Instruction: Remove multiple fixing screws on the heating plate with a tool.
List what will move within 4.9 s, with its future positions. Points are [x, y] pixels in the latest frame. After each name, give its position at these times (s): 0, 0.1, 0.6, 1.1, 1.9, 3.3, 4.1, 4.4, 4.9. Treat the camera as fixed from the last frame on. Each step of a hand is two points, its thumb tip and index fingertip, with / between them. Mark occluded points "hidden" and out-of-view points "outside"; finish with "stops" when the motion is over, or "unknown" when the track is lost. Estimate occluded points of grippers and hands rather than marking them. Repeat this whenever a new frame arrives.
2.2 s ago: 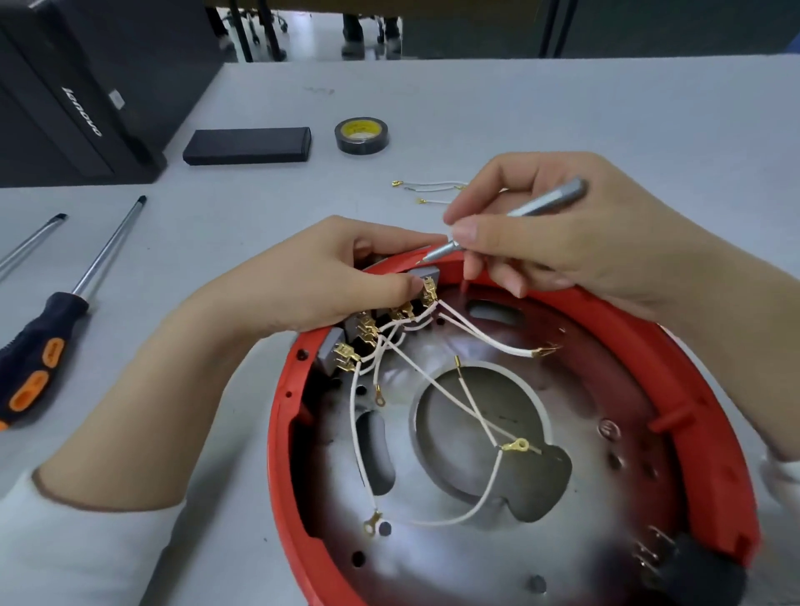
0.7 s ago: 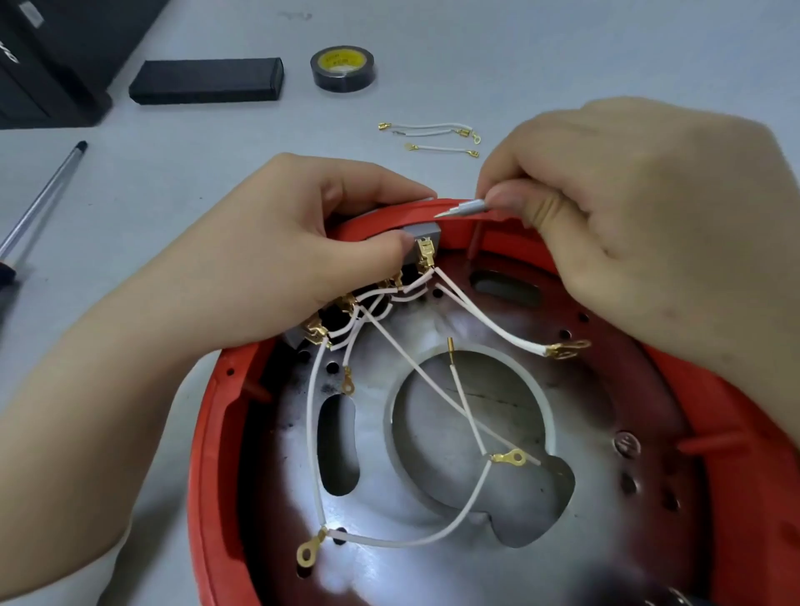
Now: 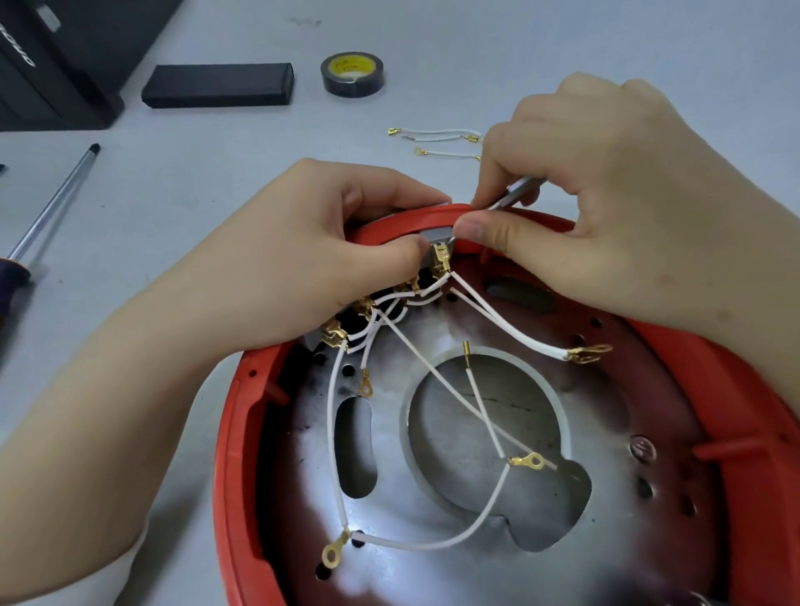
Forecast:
left hand: [441, 241]/[481, 218] [440, 243]/[482, 217] [446, 237]/[479, 215] [448, 236]/[482, 215] [440, 238]/[483, 214] [437, 233]/[473, 211] [439, 215]/[476, 211] [439, 212]/[477, 208] [432, 217]/[469, 205]
right hand: [454, 213]/[481, 208] [450, 216]/[479, 208] [439, 216]/[476, 211] [446, 214]/[484, 212] [451, 202]/[482, 195] [424, 223]/[481, 196] [437, 225]/[480, 206] stops

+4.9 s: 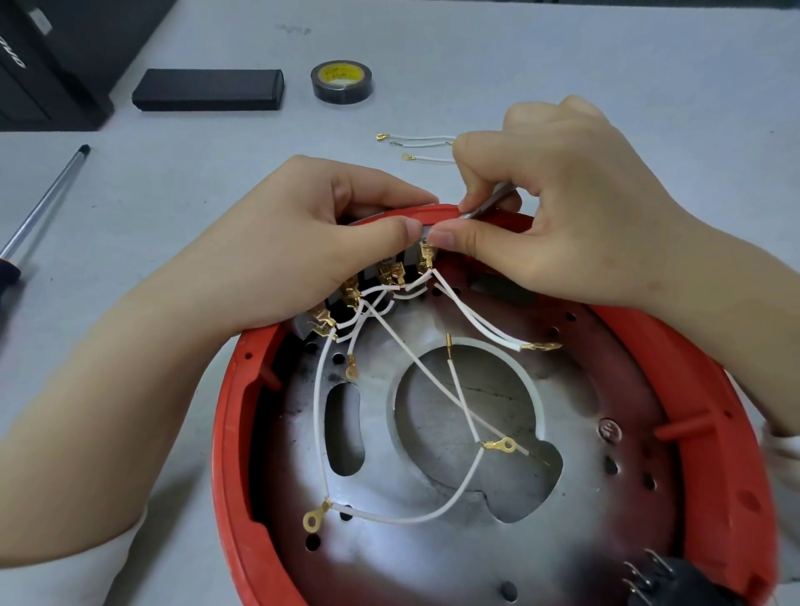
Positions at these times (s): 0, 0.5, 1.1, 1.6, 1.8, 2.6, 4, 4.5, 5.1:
silver precision screwdriver: [495, 196] [516, 184] [495, 192] [492, 199] [491, 198] [507, 162] [464, 110] [464, 113] [447, 118]
round red heating plate assembly with white wires: [491, 437] [492, 435] [492, 435] [491, 435] [491, 436] [489, 434] [463, 429] stops
right hand: [423, 229]/[473, 210] [433, 207]/[488, 195] [424, 215]/[470, 204] [421, 228]/[469, 213] [420, 228]/[469, 215] [452, 177]/[464, 174] [390, 122]/[453, 147] [380, 116]/[454, 150] [396, 135]/[449, 139]

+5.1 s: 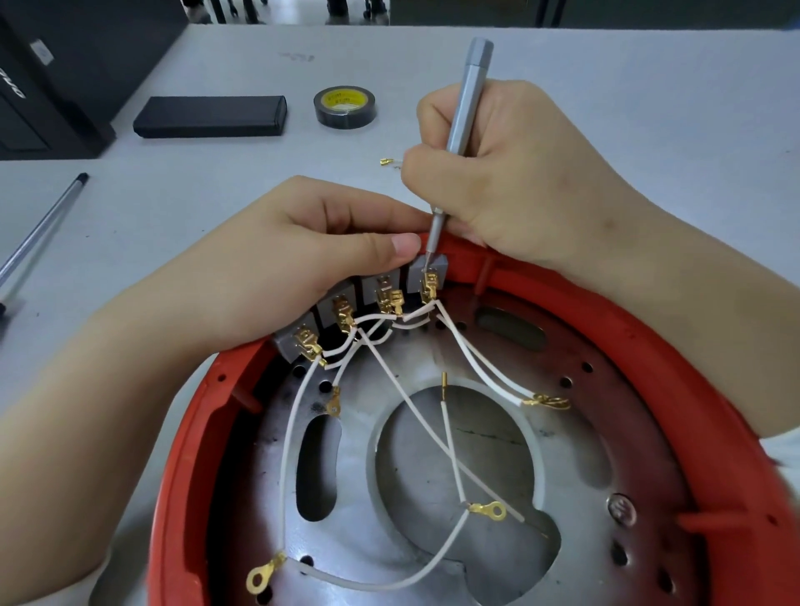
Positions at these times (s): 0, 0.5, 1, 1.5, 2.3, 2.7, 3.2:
silver precision screwdriver: [456, 145] [443, 150] [455, 150] [467, 149] [461, 152] [478, 147] [459, 152]
left hand: [414, 253]/[460, 240] [420, 249]/[465, 243] [436, 241]/[487, 238] [443, 237]/[498, 220] [425, 236]/[481, 231] [420, 240]/[474, 233] [440, 241]/[481, 237]
right hand: [401, 163]/[459, 167] [393, 173]/[454, 172] [403, 173]/[465, 172] [412, 170]/[473, 170] [405, 181]/[465, 181] [415, 172]/[483, 174] [403, 182]/[463, 181]

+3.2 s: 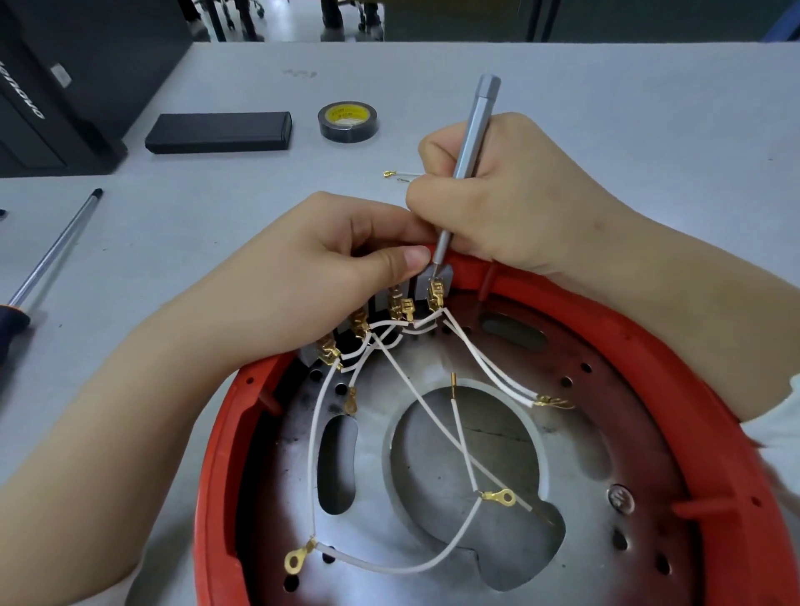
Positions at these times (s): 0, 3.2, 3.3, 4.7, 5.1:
silver precision screwdriver: [464, 170] hidden [478, 335] hidden hidden
round red heating plate assembly with white wires: [491, 487] [519, 471] [517, 472] [525, 481] [525, 479]
left hand: [447, 252]/[485, 248] [422, 247]/[466, 235] [422, 247]/[470, 236] [431, 256]/[464, 235] [428, 257]/[460, 236]

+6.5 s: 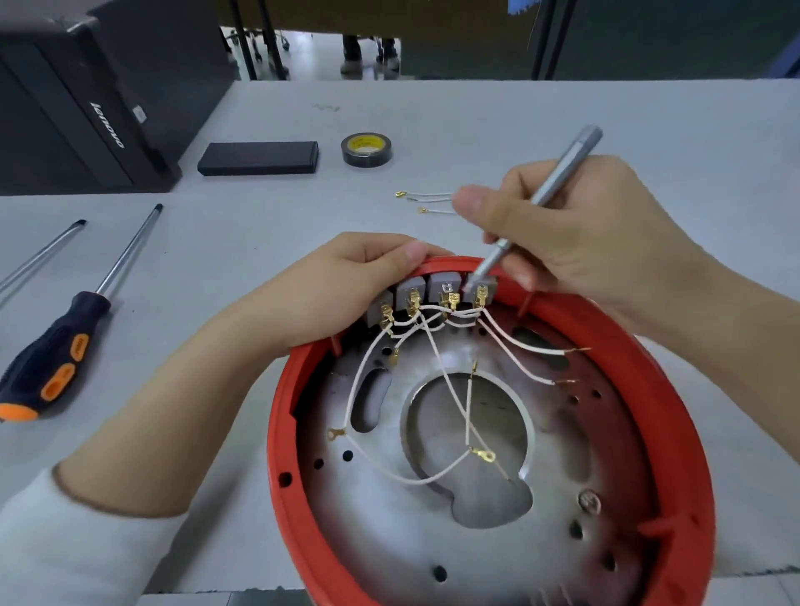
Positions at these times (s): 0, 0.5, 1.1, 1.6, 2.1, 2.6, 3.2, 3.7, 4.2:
silver precision screwdriver: [535, 204] [481, 212] [478, 210] [472, 204] [462, 204] [467, 203] [464, 205] [481, 191] [438, 227]
left hand: [424, 250]/[459, 270] [444, 240]/[475, 265] [436, 242]/[468, 267] [438, 247]/[470, 266] [444, 245]/[473, 263] [438, 245]/[469, 264] [441, 244]/[468, 265] [434, 248]/[466, 251] [423, 257]/[438, 296]
right hand: [459, 176]/[493, 240] [403, 206]/[466, 236] [428, 217]/[466, 223] [425, 211]/[468, 220] [419, 217]/[465, 220] [421, 209]/[468, 219] [419, 220]/[467, 224] [412, 182]/[463, 205] [358, 239]/[426, 248]

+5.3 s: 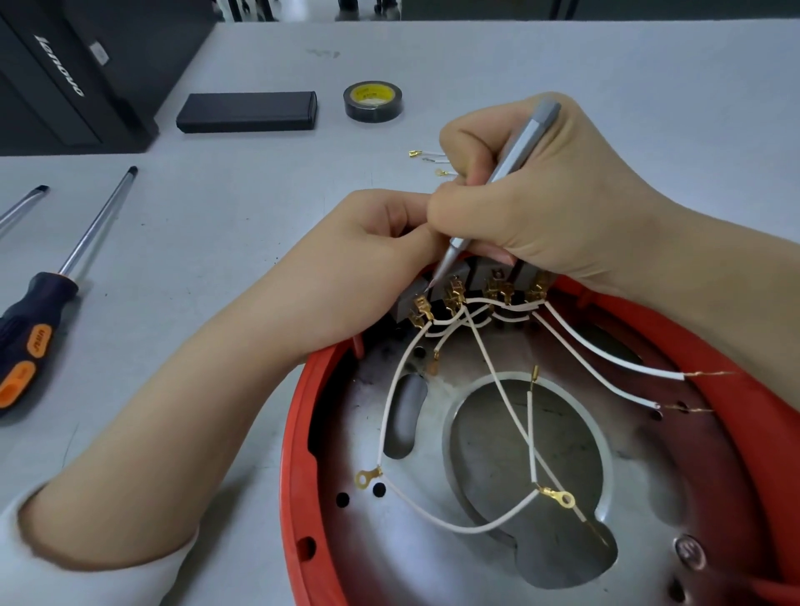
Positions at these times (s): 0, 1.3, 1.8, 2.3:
silver precision screwdriver: [494, 185] [489, 191] [503, 182] [504, 254]
round red heating plate assembly with white wires: [558, 480] [555, 481] [561, 478] [574, 435]
left hand: [448, 231]/[501, 265] [458, 223]/[508, 266] [461, 220]/[500, 266] [397, 295]/[452, 222]
right hand: [433, 207]/[507, 187] [426, 209]/[498, 200] [418, 199]/[496, 205] [463, 304]/[475, 311]

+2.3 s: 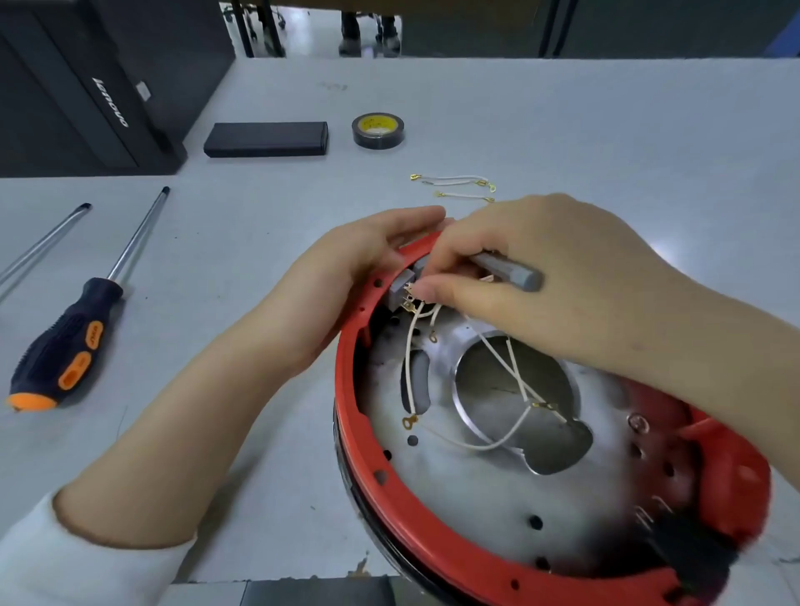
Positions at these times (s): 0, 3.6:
round red heating plate assembly with white wires: [548, 410] [573, 433]
left hand: [401, 295]/[447, 236] [437, 287]/[443, 227]

